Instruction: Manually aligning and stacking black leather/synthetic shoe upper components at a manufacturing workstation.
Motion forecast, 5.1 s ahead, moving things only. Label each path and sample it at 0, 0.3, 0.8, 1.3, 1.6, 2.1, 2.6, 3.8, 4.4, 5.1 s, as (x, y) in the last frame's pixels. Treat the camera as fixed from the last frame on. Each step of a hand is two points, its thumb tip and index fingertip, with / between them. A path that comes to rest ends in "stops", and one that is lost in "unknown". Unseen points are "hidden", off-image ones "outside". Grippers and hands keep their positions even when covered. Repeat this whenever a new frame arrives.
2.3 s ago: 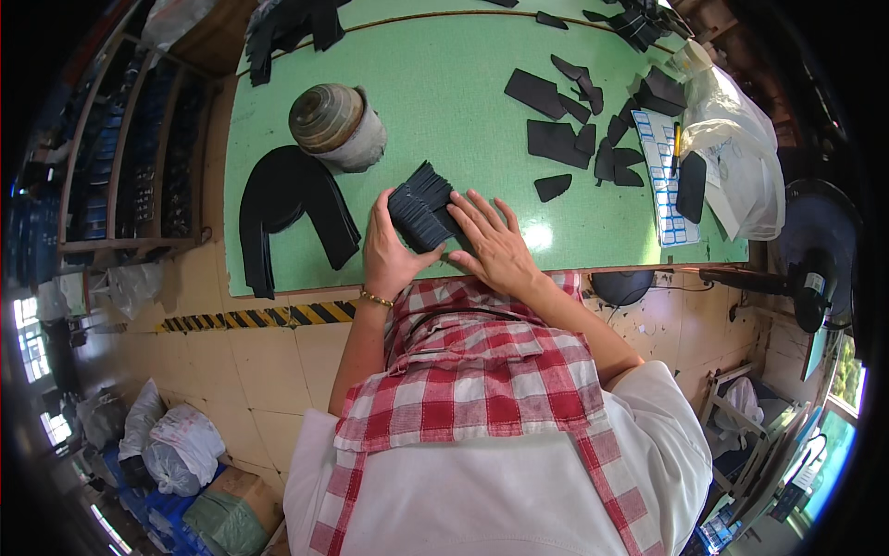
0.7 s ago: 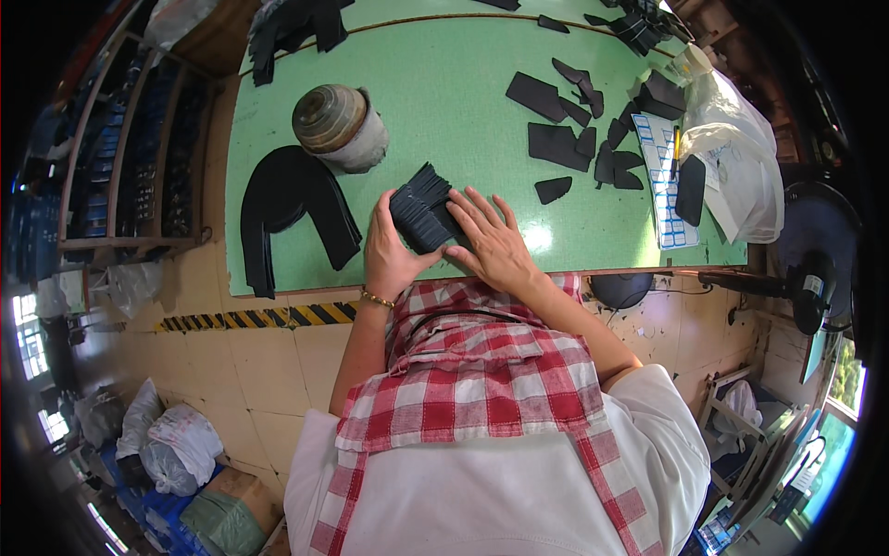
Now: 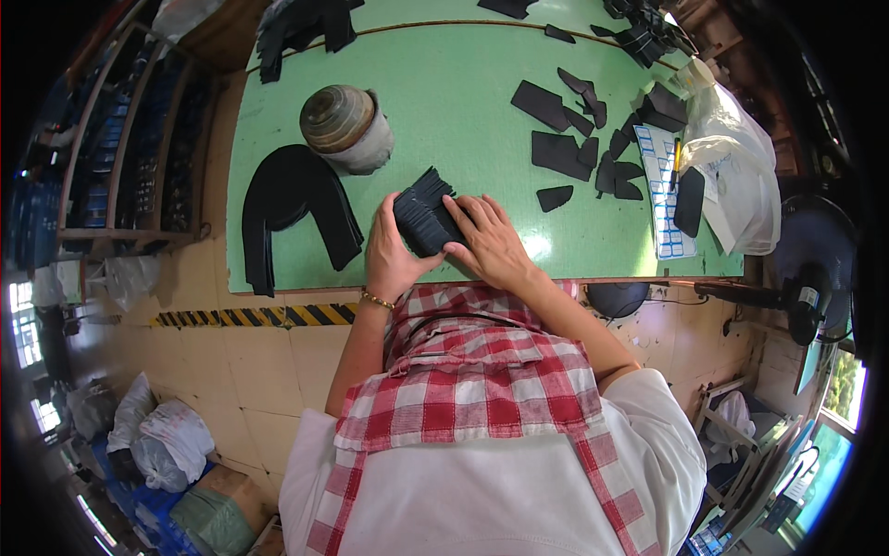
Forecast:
left hand: (444, 250)/(397, 193) (443, 250)/(404, 188) (444, 251)/(418, 194) unknown

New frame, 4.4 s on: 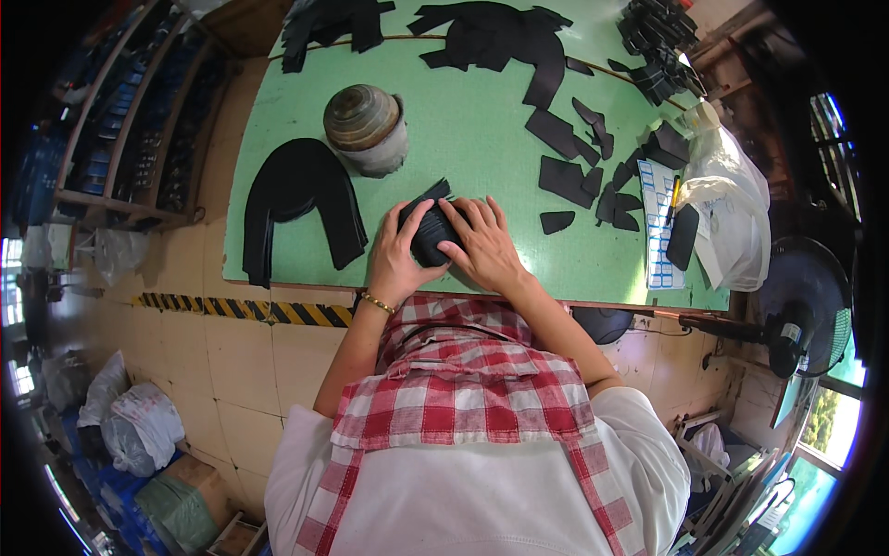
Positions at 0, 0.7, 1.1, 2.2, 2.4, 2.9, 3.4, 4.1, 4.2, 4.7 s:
thick stack of black leather pieces: (431, 228) (430, 227) (431, 227) (430, 227) (429, 227) (429, 228) (429, 229) (433, 234) (444, 239) (449, 233)
right hand: (438, 247)/(446, 201) (437, 247)/(445, 201) (439, 246)/(448, 203) (435, 247)/(443, 199) (436, 245)/(444, 199) (434, 247)/(445, 200) (433, 244)/(443, 195) (437, 225)/(443, 189) (446, 211)/(446, 191) (506, 195)/(502, 187)

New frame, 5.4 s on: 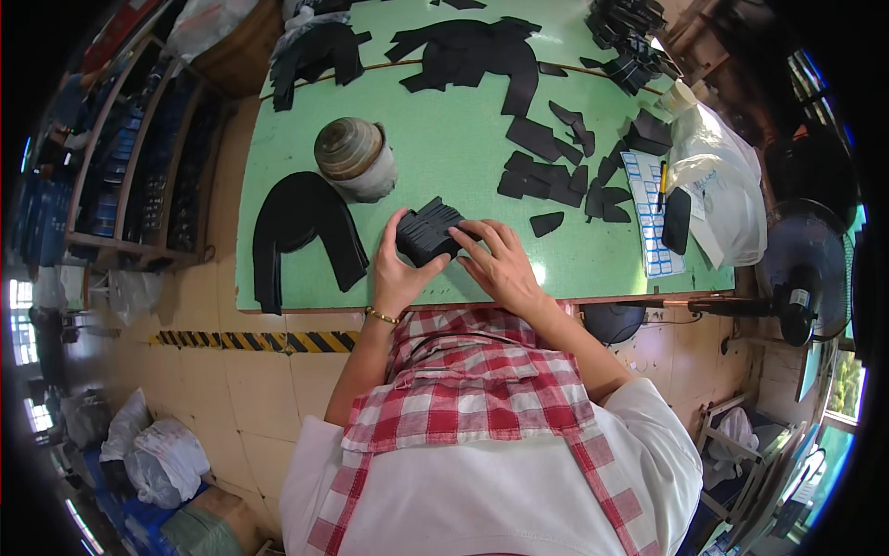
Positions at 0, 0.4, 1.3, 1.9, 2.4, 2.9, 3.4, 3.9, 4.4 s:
thick stack of black leather pieces: (429, 232) (432, 232) (431, 233) (431, 233) (433, 235) (421, 243) (429, 240) (475, 272) (449, 303)
left hand: (445, 262)/(406, 211) (441, 264)/(413, 216) (438, 267)/(415, 215) (445, 267)/(408, 210) (435, 268)/(400, 211) (432, 272)/(392, 223) (438, 268)/(400, 221) (450, 311)/(476, 246) (419, 343)/(450, 280)
right hand: (466, 262)/(455, 229) (463, 285)/(457, 250) (461, 291)/(459, 277) (451, 264)/(448, 231) (637, 202)/(664, 188) (698, 212)/(699, 212) (723, 213)/(721, 217) (501, 245)/(497, 247) (595, 213)/(596, 236)

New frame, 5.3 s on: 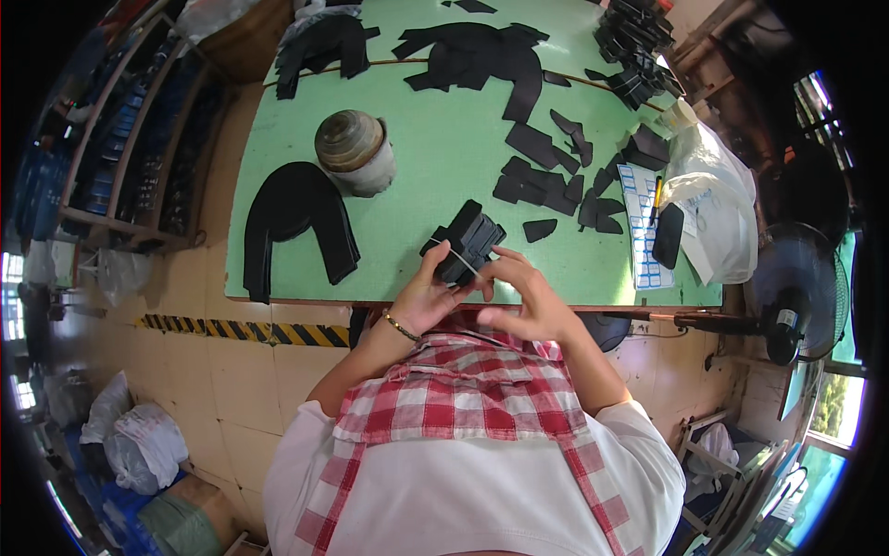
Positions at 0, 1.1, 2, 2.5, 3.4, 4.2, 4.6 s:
thick stack of black leather pieces: (465, 243) (476, 216) (472, 247) (426, 253) hidden (514, 146) (632, 61)
small black dumbbell-shaped piece: (517, 190) (517, 190) (517, 190) (517, 190) (499, 185) (507, 200) (507, 200)
pale rubber band: (458, 257) (466, 213) (472, 244) (423, 253) hidden hidden hidden
left hand: (441, 244)/(462, 248) (483, 240)/(441, 207) (460, 243)/(468, 232) (427, 283)/(394, 230) unknown
right hand: (484, 315)/(477, 283) (489, 263)/(493, 230) (490, 273)/(494, 236) (529, 235)/(533, 212) (501, 193)/(512, 179) (520, 186)/(510, 120) (628, 85)/(645, 55)

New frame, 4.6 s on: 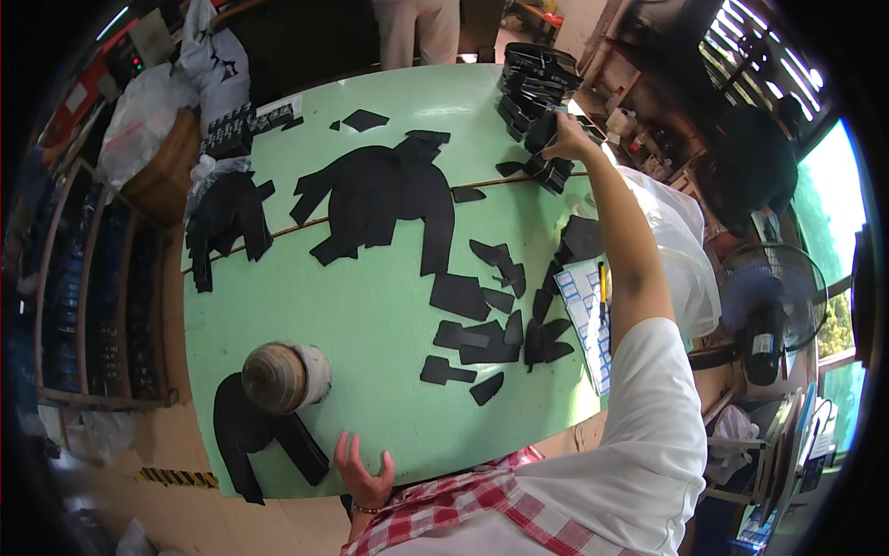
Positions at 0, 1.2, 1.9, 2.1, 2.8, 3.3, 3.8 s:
left hand: (383, 457)/(354, 439) (383, 445)/(359, 424) (292, 501)/(353, 501) (370, 447)/(409, 430) (393, 447)/(385, 434) (406, 450)/(395, 435) (397, 448)/(384, 435)
right hand: (545, 159)/(555, 112) (430, 350)/(409, 337) (408, 401)/(389, 400) (404, 415)/(367, 433) (449, 406)/(444, 384) (460, 436)/(473, 441) unknown

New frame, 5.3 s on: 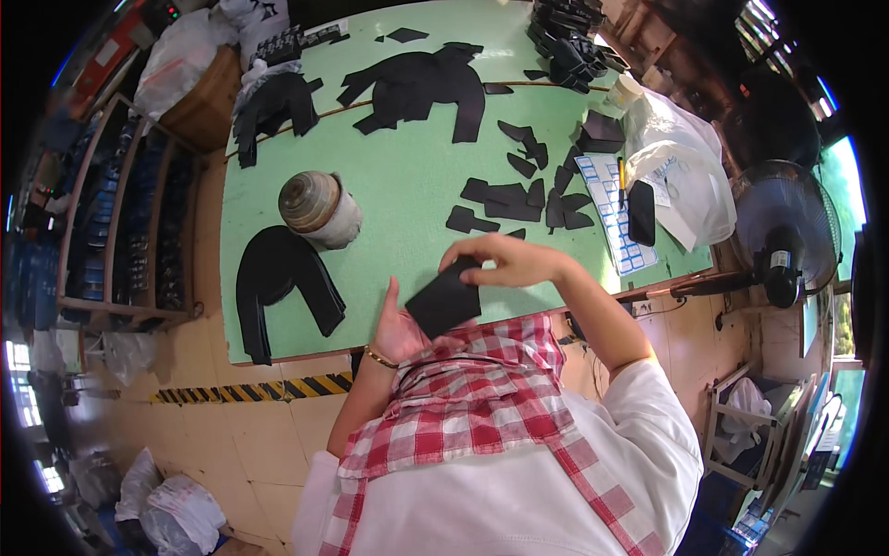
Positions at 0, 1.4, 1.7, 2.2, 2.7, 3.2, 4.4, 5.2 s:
black leather shoe panel: (444, 299) (433, 290) (435, 284) (436, 279) (440, 277) (424, 300) (402, 300) (397, 302)
left hand: (391, 277)/(451, 281) (404, 282)/(445, 274) (404, 280)/(440, 270) (400, 285)/(441, 270) (441, 299)/(438, 269) (401, 281)/(427, 265) (363, 284)/(401, 266) (353, 285)/(392, 270)
right hand: (464, 273)/(445, 262) (476, 238)/(471, 224) (458, 286)/(456, 273) (454, 277)/(452, 269) (455, 273)/(453, 254) (437, 300)/(436, 271) (428, 335)/(425, 296) (427, 336)/(423, 301)

